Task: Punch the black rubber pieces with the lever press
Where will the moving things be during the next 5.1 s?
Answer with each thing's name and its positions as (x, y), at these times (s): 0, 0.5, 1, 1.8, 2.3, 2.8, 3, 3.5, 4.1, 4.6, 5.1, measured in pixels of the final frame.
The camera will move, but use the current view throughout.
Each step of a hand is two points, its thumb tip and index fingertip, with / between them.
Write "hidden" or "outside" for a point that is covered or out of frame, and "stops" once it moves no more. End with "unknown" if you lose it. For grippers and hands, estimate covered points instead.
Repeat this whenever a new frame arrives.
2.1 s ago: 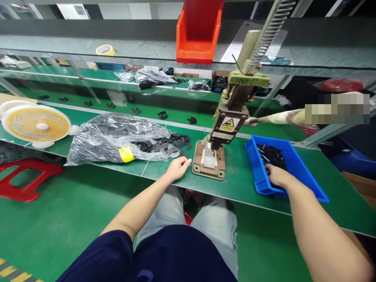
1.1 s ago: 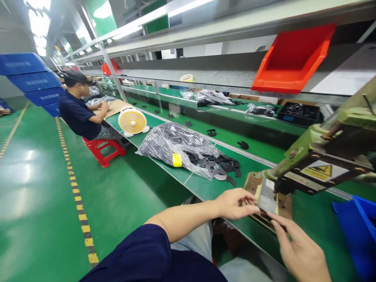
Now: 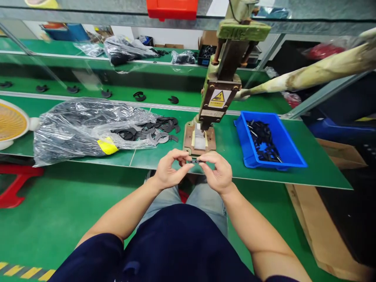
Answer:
press lever handle: (308, 74) (308, 74) (272, 119) (248, 128) stops
black plastic clip with metal pin: (194, 160) (191, 139) (200, 134) hidden hidden hidden hidden hidden (202, 135) stops
black crescent rubber piece: hidden hidden hidden hidden (177, 126) (202, 130) (203, 135) (204, 134) (205, 128) stops
left hand: (192, 166)/(189, 154) (188, 141)/(189, 140) (196, 136)/(200, 136) (163, 137)/(165, 131) (170, 131)/(171, 128) (199, 132)/(191, 130) (202, 131)/(193, 133) (202, 135)/(195, 135) (168, 128)/(166, 125) (171, 129)/(170, 125) (175, 137)/(175, 136)
right hand: (202, 165)/(200, 159) (263, 122)/(267, 112) (280, 135)/(272, 141) (238, 155)/(243, 161) stops

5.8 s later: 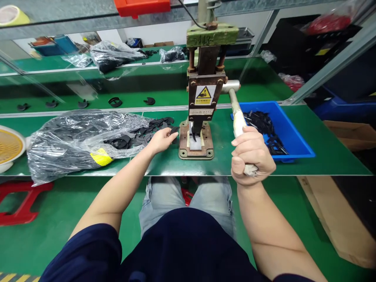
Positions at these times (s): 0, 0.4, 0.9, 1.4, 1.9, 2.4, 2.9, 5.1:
press lever handle: (240, 124) (238, 125) (238, 125) (303, 60) (306, 51) stops
black plastic clip with metal pin: (194, 136) (194, 136) (194, 136) (193, 136) (186, 151) (191, 162) (189, 159) (159, 101)
black crescent rubber piece: (175, 131) (187, 129) (187, 130) (187, 131) (181, 143) (187, 152) (185, 150) hidden
left hand: (179, 135)/(173, 139) (192, 132)/(185, 135) (193, 134)/(186, 135) (194, 132)/(188, 136) (184, 147)/(177, 154) (195, 153)/(184, 159) (189, 152)/(180, 146) (166, 150)/(165, 156)
right hand: (233, 158)/(236, 163) (233, 156)/(237, 162) (234, 156)/(238, 161) (335, 61)/outside (189, 156)/(190, 149) (192, 159)/(192, 160) (193, 160)/(192, 159) (272, 129)/(271, 125)

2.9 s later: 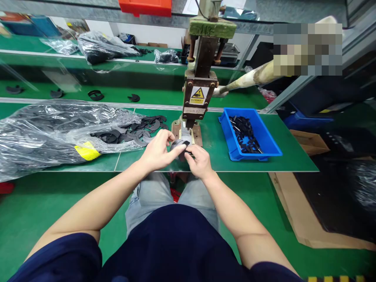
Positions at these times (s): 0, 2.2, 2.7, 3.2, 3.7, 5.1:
press lever handle: (273, 70) (273, 70) (273, 70) (273, 70) (273, 70) (228, 123)
black plastic clip with metal pin: (184, 150) (160, 95) stops
black plastic clip with metal pin: hidden (251, 127) (203, 148) (199, 154) (186, 133) hidden
left hand: (182, 146)/(174, 141) (159, 145)/(157, 151) (193, 156)/(194, 150) (195, 160)/(193, 159) (183, 134)/(179, 135) (161, 141)/(163, 135)
right hand: (185, 153)/(184, 154) (252, 131)/(251, 128) (211, 154)/(214, 143) (199, 162)/(198, 152) (254, 118)/(254, 106) (220, 149)/(225, 155)

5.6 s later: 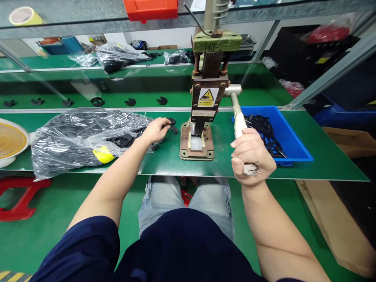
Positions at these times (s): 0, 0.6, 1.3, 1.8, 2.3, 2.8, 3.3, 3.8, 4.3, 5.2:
black crescent rubber piece: (170, 122) (182, 128) (193, 133) (196, 136) (201, 136) (198, 137) (194, 129) (194, 129) hidden hidden
black crescent rubber piece: hidden hidden hidden hidden hidden hidden (160, 137) (165, 129) (183, 129) (189, 130)
left hand: (169, 128)/(172, 125) (187, 133)/(181, 136) (195, 133)/(185, 135) (199, 134)/(189, 135) (199, 134)/(189, 135) (198, 132)/(192, 136) (157, 137)/(155, 133) (165, 138)/(166, 135) (184, 133)/(180, 135) (193, 133)/(185, 135)

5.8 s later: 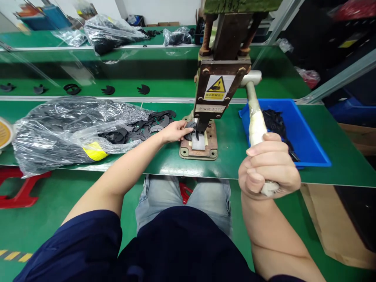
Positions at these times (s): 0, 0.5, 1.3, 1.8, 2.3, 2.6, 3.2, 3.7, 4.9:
press lever handle: (258, 128) (259, 127) outside stops
black plastic clip with metal pin: (197, 134) (197, 134) (198, 150) (195, 152) (196, 153) (196, 158) (197, 159) (191, 132) (174, 118)
black crescent rubber piece: (190, 125) (190, 129) (186, 147) (184, 149) (190, 151) (190, 164) (194, 164) (191, 135) hidden
left hand: (195, 130)/(186, 131) (198, 130)/(190, 132) (192, 149)/(181, 154) (193, 151)/(179, 156) (193, 157)/(186, 158) (194, 156)/(184, 159) (200, 158)/(192, 155) (198, 130)/(189, 134) (176, 116)/(171, 117)
right hand: (251, 173)/(250, 175) (256, 172)/(257, 173) (191, 156)/(194, 149) (194, 158)/(193, 153) (197, 164)/(195, 161) (199, 165)/(197, 163) (202, 164)/(201, 159) (217, 166)/(218, 156) (226, 167)/(227, 158)

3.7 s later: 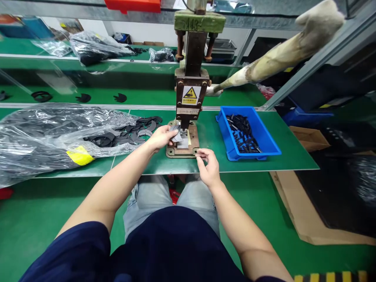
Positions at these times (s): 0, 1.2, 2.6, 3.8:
black plastic clip with metal pin: (176, 132) (160, 121) (158, 94) (158, 94)
left hand: (181, 130)/(174, 134) (163, 119)/(158, 120) (156, 158)/(157, 162) (159, 160)/(158, 162)
right hand: (198, 159)/(199, 151) (206, 160)/(206, 153) (214, 165)/(213, 162) (212, 165)/(212, 165)

